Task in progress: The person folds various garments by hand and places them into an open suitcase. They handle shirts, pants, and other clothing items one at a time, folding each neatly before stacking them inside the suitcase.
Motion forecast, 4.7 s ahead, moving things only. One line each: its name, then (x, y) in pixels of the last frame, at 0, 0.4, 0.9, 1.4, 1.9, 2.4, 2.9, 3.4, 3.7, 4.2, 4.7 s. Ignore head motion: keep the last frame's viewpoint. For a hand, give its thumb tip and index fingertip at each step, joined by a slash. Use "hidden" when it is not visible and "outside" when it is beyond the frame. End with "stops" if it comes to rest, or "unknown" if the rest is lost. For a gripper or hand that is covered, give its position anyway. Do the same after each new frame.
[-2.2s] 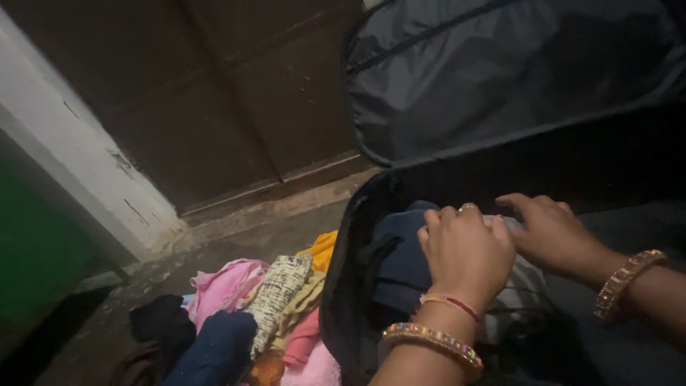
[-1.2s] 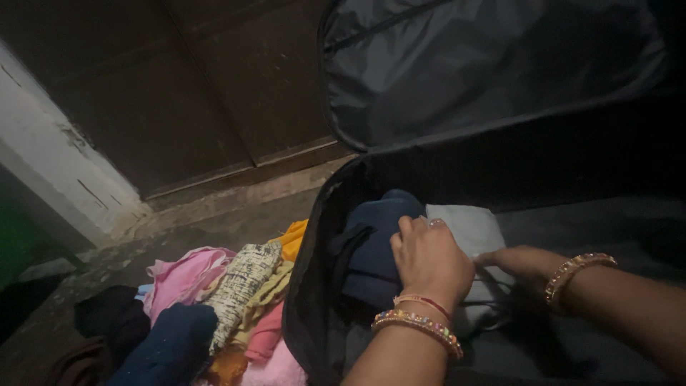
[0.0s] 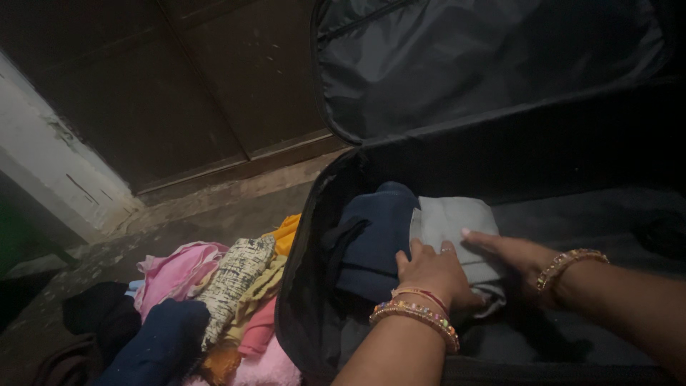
folded grey checked garment: (456, 241) (464, 238) (473, 240) (469, 181) (447, 171) (415, 171) (355, 170) (221, 206) (146, 261) (84, 310) (21, 352)
left hand: (484, 304)/(447, 249) (491, 306)/(442, 236) (500, 290)/(440, 213) (443, 173)/(439, 174) (425, 170)/(433, 184) (414, 163)/(412, 165) (365, 162)/(373, 157) (200, 213)/(227, 207) (110, 276)/(145, 258) outside/(37, 316) outside
right hand: (465, 235)/(484, 259) (459, 235)/(481, 254) (481, 232)/(479, 245) (486, 183)/(483, 182) (469, 172)/(465, 178) (456, 165)/(446, 183) (421, 157)/(415, 176) (313, 185)/(330, 189) (237, 226)/(265, 224) (158, 273)/(203, 262) (50, 307)/(130, 303)

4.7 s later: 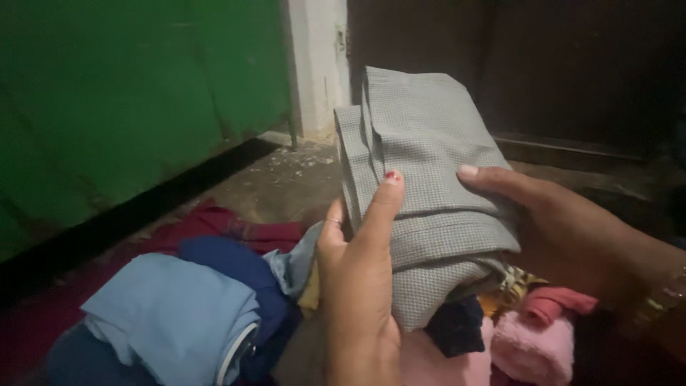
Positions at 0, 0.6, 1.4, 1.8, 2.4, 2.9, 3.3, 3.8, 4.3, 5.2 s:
folded grey checked garment: (427, 193) (303, 191) (269, 229) (259, 225) (255, 225) (264, 194) stops
left hand: (388, 179)/(389, 175) (202, 207)/(219, 193) (202, 252)/(189, 262) (211, 265)/(163, 238) (242, 265)/(215, 236) (283, 237)/(264, 213) (350, 219)/(334, 188) (484, 201)/(470, 169) (656, 210)/(639, 164) outside
right hand: (470, 173)/(468, 206) (271, 173)/(291, 174) (246, 212)/(250, 208) (251, 228)/(237, 196) (239, 274)/(233, 228) (280, 241)/(274, 215) (347, 231)/(338, 196) (480, 209)/(477, 174) (625, 216)/(617, 176) outside

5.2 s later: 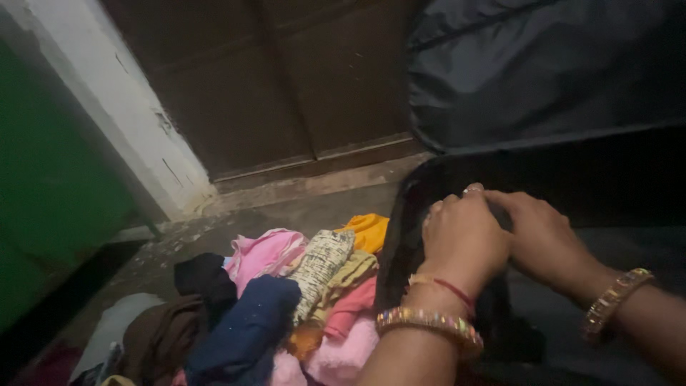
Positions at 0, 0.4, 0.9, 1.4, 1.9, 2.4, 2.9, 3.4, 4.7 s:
folded navy blue garment: (468, 224) (468, 224) (472, 248) (473, 266) (489, 279) (505, 261) (508, 239) (495, 208) (149, 307)
left hand: (501, 230)/(478, 193) (483, 238)/(436, 224) (486, 267)/(422, 225) (483, 258)/(419, 250) (480, 243)/(427, 254) (482, 222)/(449, 246) (464, 197)/(432, 218) (431, 163)/(453, 175) (22, 309)/(127, 269)
right hand: (482, 233)/(484, 195) (484, 245)/(504, 210) (489, 251)/(512, 220) (489, 261)/(518, 276) (484, 255)/(516, 279) (498, 240)/(527, 256) (504, 210)/(535, 233) (499, 171)/(520, 200) (160, 256)/(224, 266)

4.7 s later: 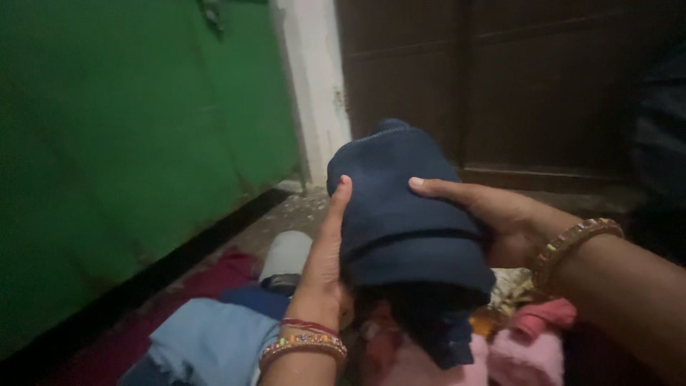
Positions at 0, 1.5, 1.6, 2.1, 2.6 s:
folded navy blue garment: (407, 220) (299, 286) (299, 286) (307, 294) (310, 292)
left hand: (343, 180)/(370, 186) (261, 263)/(220, 265) (259, 266)/(218, 269) (268, 276)/(238, 246) (296, 262)/(259, 241)
right hand: (416, 184)/(428, 218) (303, 253)/(314, 282) (304, 255)/(317, 285) (296, 265)/(306, 292) (297, 262)/(311, 292)

